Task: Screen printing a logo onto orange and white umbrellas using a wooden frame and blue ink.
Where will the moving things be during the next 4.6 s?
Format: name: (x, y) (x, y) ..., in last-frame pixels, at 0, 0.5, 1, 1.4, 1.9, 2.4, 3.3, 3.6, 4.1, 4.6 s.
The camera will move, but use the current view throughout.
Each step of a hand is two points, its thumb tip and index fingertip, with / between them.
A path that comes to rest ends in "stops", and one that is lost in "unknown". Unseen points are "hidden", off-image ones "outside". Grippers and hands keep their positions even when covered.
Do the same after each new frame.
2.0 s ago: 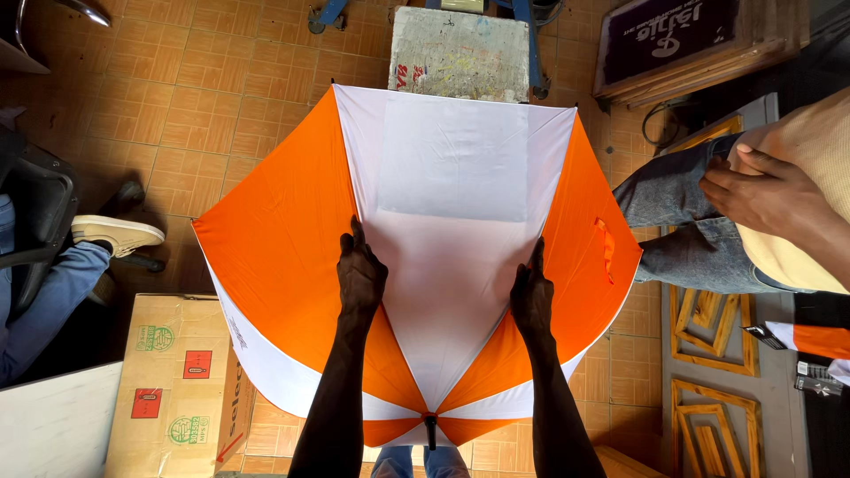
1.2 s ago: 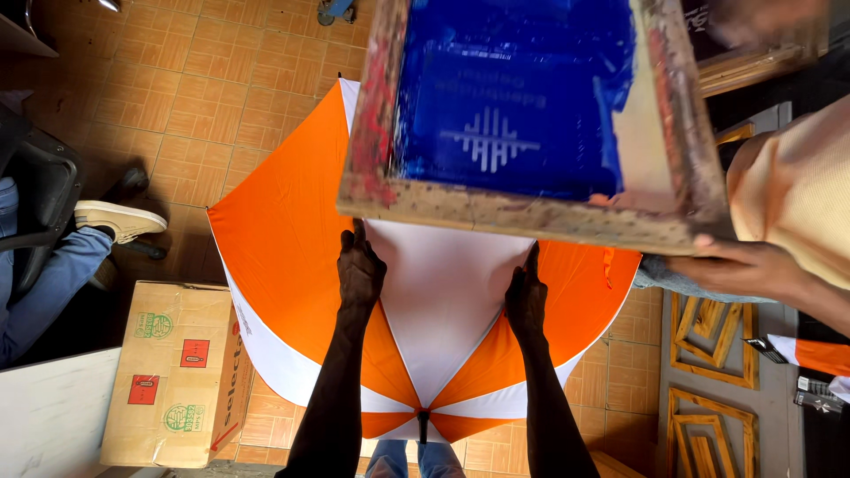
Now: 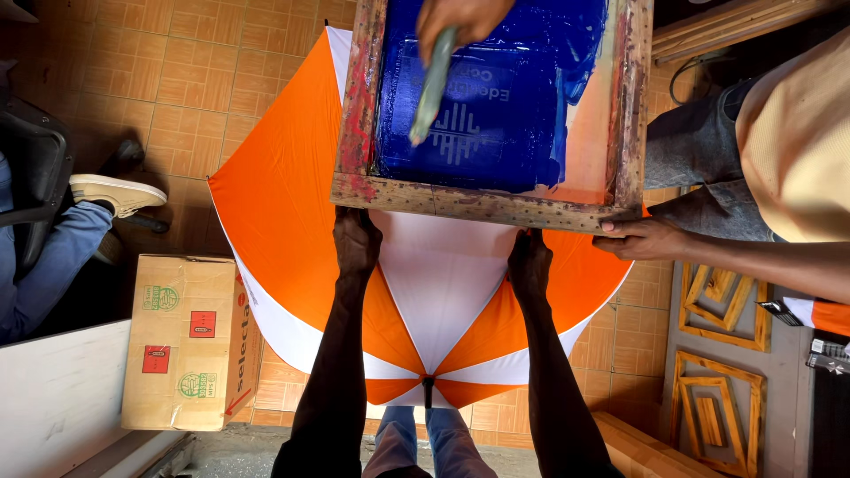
orange and white umbrella: (428, 266) (426, 267) (429, 266) (428, 265) (431, 267) (427, 267) (437, 226) (443, 226) (449, 221) (452, 224)
left hand: (360, 206)/(365, 197) (360, 205)/(365, 195) (363, 209)/(365, 198) (362, 207)/(366, 197) (361, 208)/(364, 191) (361, 209)/(362, 194) (357, 209)/(347, 181) (354, 210)/(343, 183) (349, 210)/(339, 180) (341, 208)/(331, 178)
right hand: (526, 235)/(538, 216) (525, 234)/(537, 217) (528, 234)/(537, 217) (526, 233)/(538, 213) (526, 232)/(540, 213) (523, 233)/(539, 214) (528, 235)/(544, 206) (534, 240)/(551, 209) (541, 242)/(558, 210) (535, 249)/(556, 217)

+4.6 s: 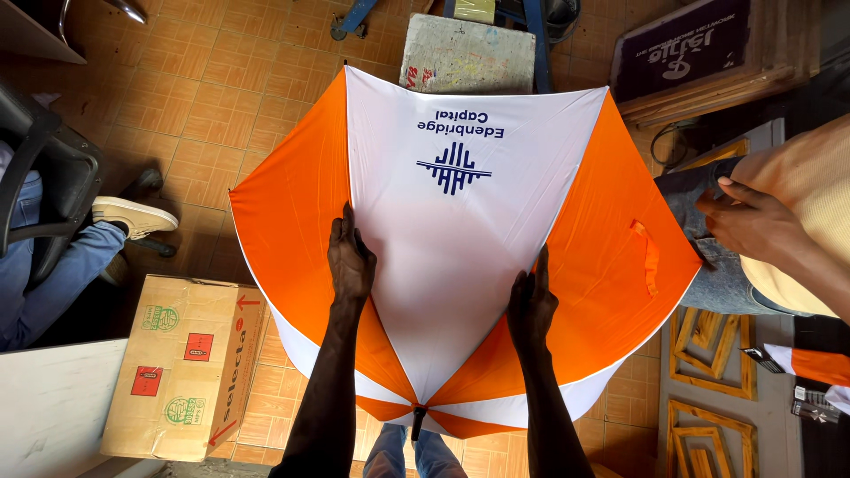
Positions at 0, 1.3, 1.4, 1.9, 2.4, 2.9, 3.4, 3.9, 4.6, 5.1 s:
orange and white umbrella: (452, 250) (425, 241) (408, 235) (431, 240) (486, 268) (428, 241) (400, 226) (442, 243) (438, 263) (438, 263)
left hand: (353, 232)/(346, 205) (432, 221)/(433, 199) (426, 216)/(423, 204) (293, 195)/(293, 176) (464, 290)/(447, 262) (426, 258)/(423, 229) (409, 259)/(401, 227) (369, 253)/(357, 226) (372, 246)/(367, 232) (375, 248)/(371, 235)
right hand: (527, 276)/(545, 247) (550, 325)/(559, 340) (548, 315)/(553, 324) (533, 263)/(552, 234) (451, 240)/(462, 205) (543, 303)/(565, 313) (556, 253)/(567, 256) (548, 255)/(562, 227) (526, 266)/(537, 243) (527, 267)/(537, 242)

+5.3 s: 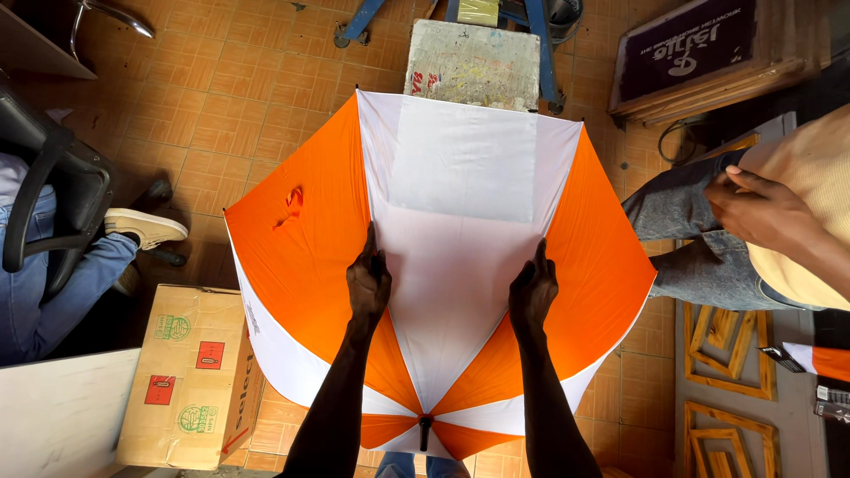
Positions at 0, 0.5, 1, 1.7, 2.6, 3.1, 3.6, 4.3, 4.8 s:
orange and white umbrella: (442, 266) (438, 281) (436, 292) (436, 300) (435, 293) (433, 293) (434, 293) (435, 293) (438, 279)
right hand: (534, 265)/(544, 240) (533, 265)/(542, 238) (538, 265)/(537, 249) (533, 264)/(531, 263) (534, 265)/(534, 258) (532, 265)/(531, 261) (534, 264)/(531, 263) (534, 265)/(539, 253) (526, 280)/(543, 265)

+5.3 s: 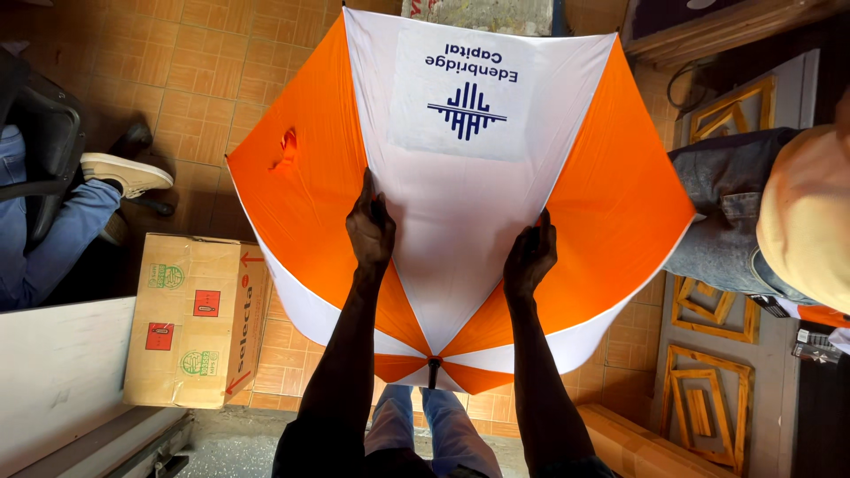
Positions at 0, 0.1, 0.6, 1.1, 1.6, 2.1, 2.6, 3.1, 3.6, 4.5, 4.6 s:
orange and white umbrella: (454, 202) (463, 203) (482, 192) (461, 178) (457, 269) outside outside outside outside outside outside
left hand: (377, 197)/(366, 172) (374, 193)/(362, 166) (357, 192)/(345, 163) (355, 221)/(337, 191) (368, 298)/(336, 274) outside outside outside outside outside outside
right hand: (535, 230)/(546, 209) (538, 227)/(548, 205) (529, 232)/(546, 209) (556, 249)/(575, 226) (587, 248)/(604, 218) (573, 337)/(571, 298) outside outside outside outside outside

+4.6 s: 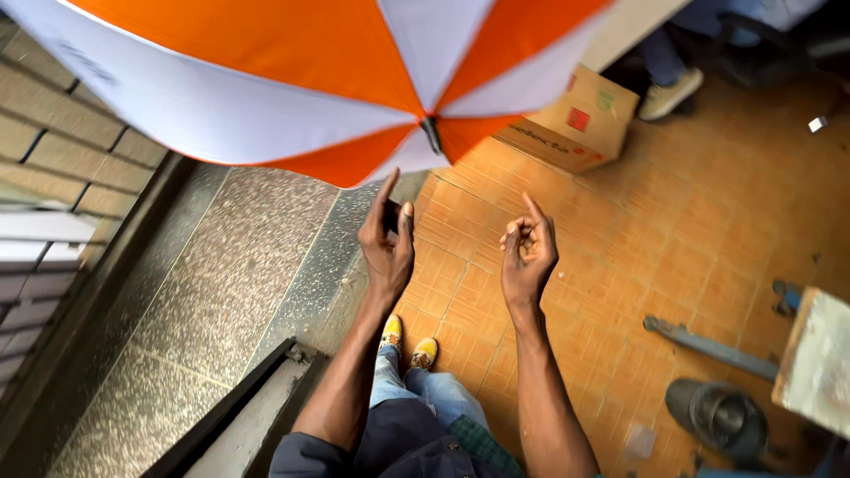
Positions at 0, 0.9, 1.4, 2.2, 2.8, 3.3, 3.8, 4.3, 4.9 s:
left hand: (405, 206)/(393, 172) (461, 330)/(466, 340) (409, 427)/(419, 425) outside/(437, 457) outside/(429, 464) outside outside outside outside
right hand: (518, 225)/(528, 196) (562, 334)/(560, 317) (513, 438)/(508, 422) outside/(469, 454) outside outside outside outside outside

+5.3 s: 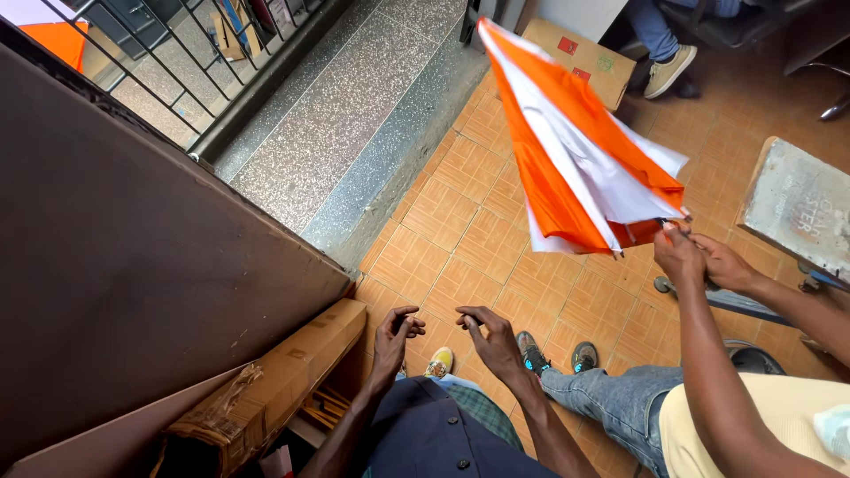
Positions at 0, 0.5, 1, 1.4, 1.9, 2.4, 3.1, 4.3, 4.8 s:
orange and white umbrella: (584, 153) (584, 153) (584, 153) (584, 153) (584, 153) (584, 153) (584, 153) (478, 1) (514, 2)
left hand: (410, 318)/(415, 308) (425, 306)/(431, 297) (428, 299)/(433, 289) (425, 307)/(431, 301) (405, 261)/(414, 257) (399, 245)/(401, 233) (395, 192)/(395, 184) (419, 138)/(413, 114) (563, 16)/outside
right hand: (468, 320)/(456, 312) (459, 319)/(445, 313) (479, 298)/(467, 291) (440, 327)/(428, 320) (443, 278)/(435, 271) (486, 244)/(475, 236) (500, 229)/(493, 212) outside outside

